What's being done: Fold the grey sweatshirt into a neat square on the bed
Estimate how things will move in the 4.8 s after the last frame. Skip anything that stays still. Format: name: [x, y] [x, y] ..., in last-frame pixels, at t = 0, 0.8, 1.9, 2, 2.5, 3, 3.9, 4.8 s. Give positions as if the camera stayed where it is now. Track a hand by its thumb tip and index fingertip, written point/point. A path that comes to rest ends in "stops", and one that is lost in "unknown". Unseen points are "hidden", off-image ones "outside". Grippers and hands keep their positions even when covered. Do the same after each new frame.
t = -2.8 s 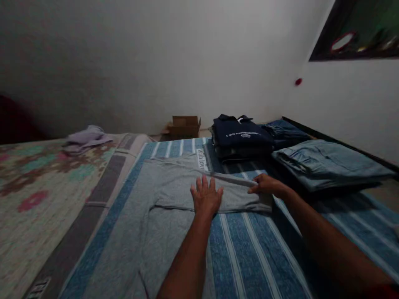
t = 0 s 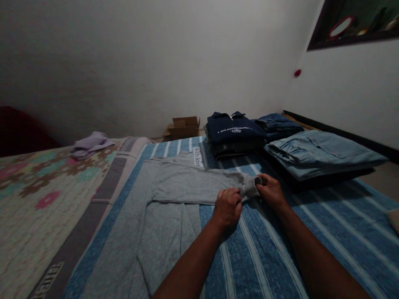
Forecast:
left hand: [239, 204]/[242, 206] [242, 210]/[244, 205] [245, 212]/[245, 206] [245, 212]/[245, 206] [245, 213]/[245, 205] [245, 214]/[245, 206] [246, 213]/[247, 200] [256, 218]/[249, 193]
right hand: [254, 185]/[253, 181] [256, 185]/[251, 180] [254, 185]/[252, 184] [255, 184]/[253, 184] [260, 184]/[255, 178] [252, 187]/[254, 179] [251, 192]/[255, 177] [246, 194]/[241, 192]

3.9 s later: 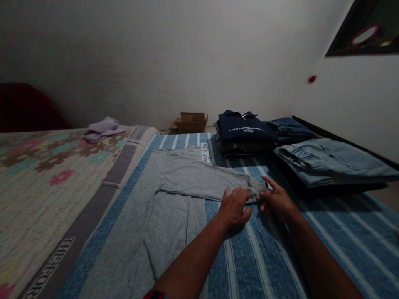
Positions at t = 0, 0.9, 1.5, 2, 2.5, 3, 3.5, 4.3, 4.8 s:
left hand: [251, 212]/[252, 199] [261, 217]/[255, 192] [264, 219]/[259, 190] [261, 221]/[254, 190] [241, 211]/[236, 199] [234, 186]/[225, 173] [225, 176]/[213, 166] [207, 171]/[194, 165] [194, 164]/[181, 160]
right hand: [259, 192]/[262, 178] [252, 193]/[247, 191] [236, 190]/[235, 182] [237, 191]/[238, 182] [235, 194]/[237, 184] [232, 198]/[236, 185] [233, 201]/[237, 186] [234, 203]/[235, 191] [235, 203]/[238, 188]

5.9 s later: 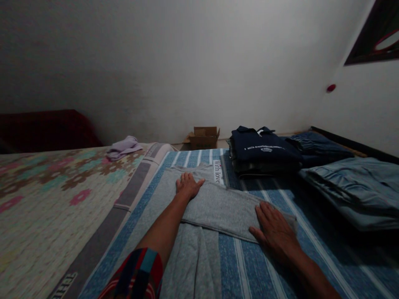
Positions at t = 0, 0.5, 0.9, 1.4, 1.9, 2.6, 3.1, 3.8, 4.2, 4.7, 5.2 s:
grey sweatshirt: [192, 219] [190, 223] [190, 225] [190, 224] [189, 226] [190, 227] [190, 227] [189, 232] [189, 233] [191, 237] [190, 238]
left hand: [203, 178]/[189, 174] [205, 182]/[193, 176] [207, 185]/[195, 177] [217, 190]/[206, 181] [226, 196]/[216, 184] [249, 209]/[241, 192] [256, 210]/[251, 196] [263, 214]/[257, 201] [242, 207]/[230, 192] [206, 211]/[191, 199] [187, 216]/[176, 204]

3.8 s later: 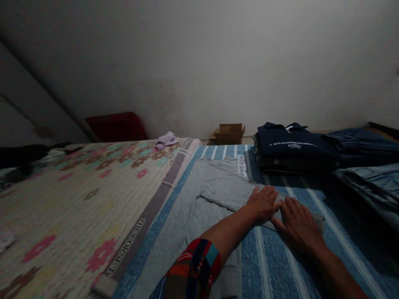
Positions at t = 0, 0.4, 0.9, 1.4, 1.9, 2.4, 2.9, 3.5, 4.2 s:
left hand: [283, 204]/[279, 193] [262, 195]/[252, 182] [229, 194]/[216, 183] [213, 194]/[205, 185] [207, 204]/[197, 193] [207, 205]/[197, 192] unknown

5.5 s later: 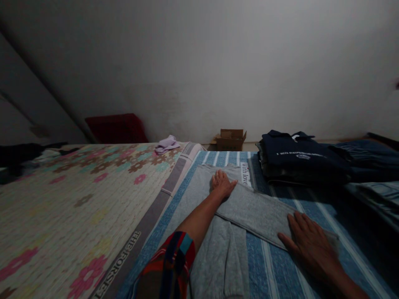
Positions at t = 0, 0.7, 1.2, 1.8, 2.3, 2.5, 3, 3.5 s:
left hand: [236, 181]/[224, 173] [249, 193]/[237, 182] [243, 190]/[232, 180] [231, 189]/[219, 181] [232, 183]/[222, 176] [232, 182]/[222, 176] [231, 180]/[220, 174] [231, 191]/[220, 183]

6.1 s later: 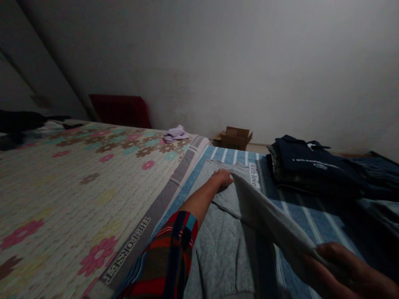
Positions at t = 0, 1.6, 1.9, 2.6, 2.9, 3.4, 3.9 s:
grey sweatshirt: [228, 216] [223, 236] [224, 235] [219, 231] [217, 237] stops
left hand: [234, 181]/[231, 176] [228, 179]/[231, 178] [228, 180]/[232, 177] [200, 203]/[196, 210] [189, 238]/[186, 243] [188, 253]/[182, 249] [185, 263]/[185, 251]

